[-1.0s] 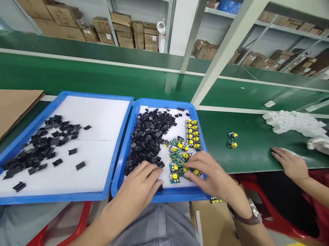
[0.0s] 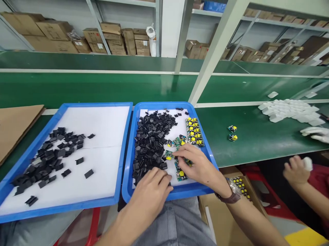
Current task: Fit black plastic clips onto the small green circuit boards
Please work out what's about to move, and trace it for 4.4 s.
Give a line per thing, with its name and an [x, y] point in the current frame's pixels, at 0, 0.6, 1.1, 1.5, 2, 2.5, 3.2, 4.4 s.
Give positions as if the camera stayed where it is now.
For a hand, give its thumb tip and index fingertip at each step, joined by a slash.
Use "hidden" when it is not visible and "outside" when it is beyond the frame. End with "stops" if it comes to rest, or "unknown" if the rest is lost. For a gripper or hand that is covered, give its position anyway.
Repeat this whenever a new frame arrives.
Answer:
green circuit board with yellow transformer: [181, 175] [180, 176] [167, 171] [167, 178] [167, 180] [168, 181] [171, 184] [170, 186]
black plastic clip: hidden [195, 159] [179, 172] [172, 176] [171, 177] [172, 178] [174, 180] [175, 183]
left hand: [171, 186]/[173, 180] [178, 181]/[182, 177] [165, 172]/[168, 160] [168, 187]/[167, 166] [169, 187]/[170, 171] [171, 189]/[171, 172] [169, 188]/[176, 176] [172, 191]/[175, 178]
right hand: [179, 157]/[171, 157] [200, 159]/[195, 153] [184, 174]/[180, 170] [178, 179]/[171, 178] [177, 182]/[171, 181] [175, 183]/[171, 184] [174, 182]/[174, 180] [175, 183]/[178, 191]

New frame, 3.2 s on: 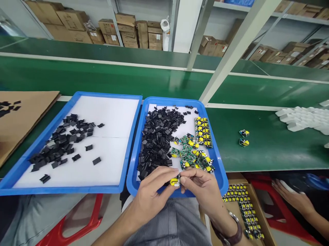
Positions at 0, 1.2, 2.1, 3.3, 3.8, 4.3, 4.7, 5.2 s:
green circuit board with yellow transformer: [175, 181] [175, 183] [171, 180] [174, 183] [173, 182] [169, 181] [167, 181] [170, 180]
black plastic clip: [179, 178] [180, 181] [180, 180] [177, 181] [178, 178] [175, 176] stops
left hand: [173, 185]/[182, 174] [176, 188]/[180, 176] [172, 187]/[175, 174] [172, 190]/[177, 183] [173, 186]/[178, 176] [172, 183]/[173, 172] [170, 183]/[171, 173] [170, 184]/[171, 176]
right hand: [179, 180]/[179, 177] [180, 181]/[182, 190] [184, 179]/[183, 182] [179, 186]/[179, 185] [180, 182]/[176, 179] [179, 185]/[174, 177] [177, 188]/[169, 177] [174, 189]/[170, 181]

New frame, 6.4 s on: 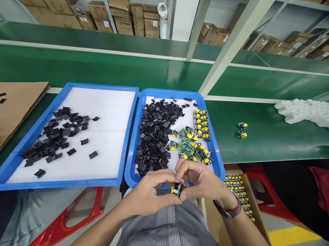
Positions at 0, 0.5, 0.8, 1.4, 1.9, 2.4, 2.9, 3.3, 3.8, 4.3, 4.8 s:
green circuit board with yellow transformer: [177, 189] [174, 181] [215, 147] [240, 125] [240, 128] stops
black plastic clip: [178, 185] [178, 178] hidden hidden hidden hidden hidden hidden hidden hidden hidden
green circuit board with yellow transformer: hidden hidden hidden hidden [174, 160] [152, 158] [151, 166] [155, 173] [165, 177] [172, 166] [174, 169]
black plastic clip: hidden hidden hidden hidden hidden [171, 172] [169, 161] [168, 165] [177, 171] [185, 171] [181, 167]
left hand: [183, 203]/[184, 187] [177, 187]/[180, 176] [180, 174]/[180, 155] [169, 161]/[171, 153] [173, 164]/[180, 154] [152, 165]/[153, 152] [147, 163]/[157, 161] [166, 169]/[169, 177] [175, 172]/[177, 181] [171, 174]/[177, 160] [172, 178]/[177, 168]
right hand: [182, 202]/[179, 181] [181, 200]/[175, 174] [223, 147]/[216, 140] [241, 122]/[243, 119] [187, 174]/[183, 172] [173, 174]/[172, 175] [175, 165]/[168, 163] [174, 175]/[168, 174] [180, 172]/[178, 170] [189, 172]/[188, 172] [186, 170]/[184, 164]

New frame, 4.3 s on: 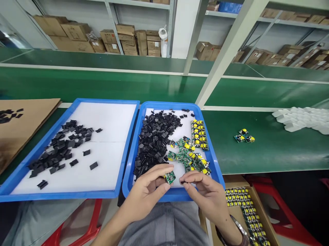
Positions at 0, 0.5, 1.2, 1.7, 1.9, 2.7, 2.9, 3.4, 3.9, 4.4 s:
green circuit board with yellow transformer: [170, 177] [171, 180] [173, 179] [171, 182] [171, 182] [170, 182] [170, 183] [171, 183] [169, 180] [182, 175]
black plastic clip: [182, 182] [179, 178] [176, 177] [174, 179] [175, 179] [173, 180] [173, 181] [174, 181] [173, 179] hidden
left hand: [168, 185]/[175, 171] [169, 190]/[174, 179] [172, 192]/[173, 181] [170, 191]/[174, 179] [170, 190]/[176, 180] [170, 187]/[172, 175] [170, 189]/[174, 179] [171, 189]/[175, 178] [170, 185]/[173, 173] [175, 188]/[173, 168]
right hand: [187, 184]/[185, 183] [183, 181]/[181, 175] [178, 182]/[177, 180] [176, 184]/[176, 183] [177, 184]/[177, 183] [176, 182]/[174, 181] [176, 183]/[173, 183] [175, 184]/[173, 182] [176, 189]/[172, 179] [187, 178]/[186, 172]

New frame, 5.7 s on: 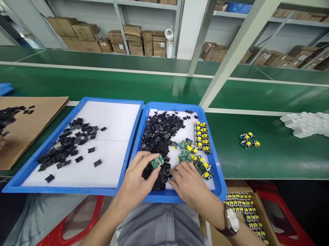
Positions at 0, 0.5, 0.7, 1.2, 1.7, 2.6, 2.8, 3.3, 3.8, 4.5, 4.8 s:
green circuit board with yellow transformer: [157, 162] [149, 171] [148, 172] [157, 178] [168, 179] [170, 181] [170, 181] [170, 183] [170, 184] [172, 187] [170, 185]
black plastic clip: hidden [172, 176] [172, 176] [174, 180] [174, 179] [175, 180] [174, 181] [174, 182] stops
left hand: [156, 166]/[159, 156] [150, 178]/[152, 165] [149, 178]/[150, 164] [157, 184]/[160, 170] [169, 186]/[171, 174] [169, 188]/[173, 176] [168, 187]/[173, 177] [170, 189]/[175, 180] [169, 192]/[176, 181] [170, 192]/[177, 181] [169, 191]/[175, 179]
right hand: [171, 179]/[170, 173] [174, 177]/[173, 176] [174, 176]/[173, 172] [174, 183]/[171, 177] [175, 183]/[173, 180] [178, 182]/[177, 183] [177, 184]/[178, 184] [175, 185]/[176, 187] [175, 185]/[175, 189] [176, 185]/[174, 190] [176, 186]/[174, 181]

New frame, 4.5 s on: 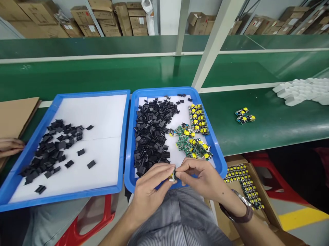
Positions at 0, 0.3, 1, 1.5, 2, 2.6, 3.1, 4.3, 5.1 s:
left hand: [172, 180]/[177, 169] [170, 180]/[175, 168] [170, 181]/[175, 168] [171, 182]/[177, 173] [171, 183]/[173, 168] [170, 185]/[172, 169] [170, 184]/[173, 170] [171, 184]/[178, 174] [171, 183]/[177, 176]
right hand: [177, 173]/[175, 178] [176, 174]/[173, 169] [174, 173]/[178, 176] [175, 176]/[179, 180] [174, 174]/[176, 174] [177, 178]/[173, 172] [177, 179]/[175, 176] [178, 176]/[179, 179] [179, 177]/[180, 178]

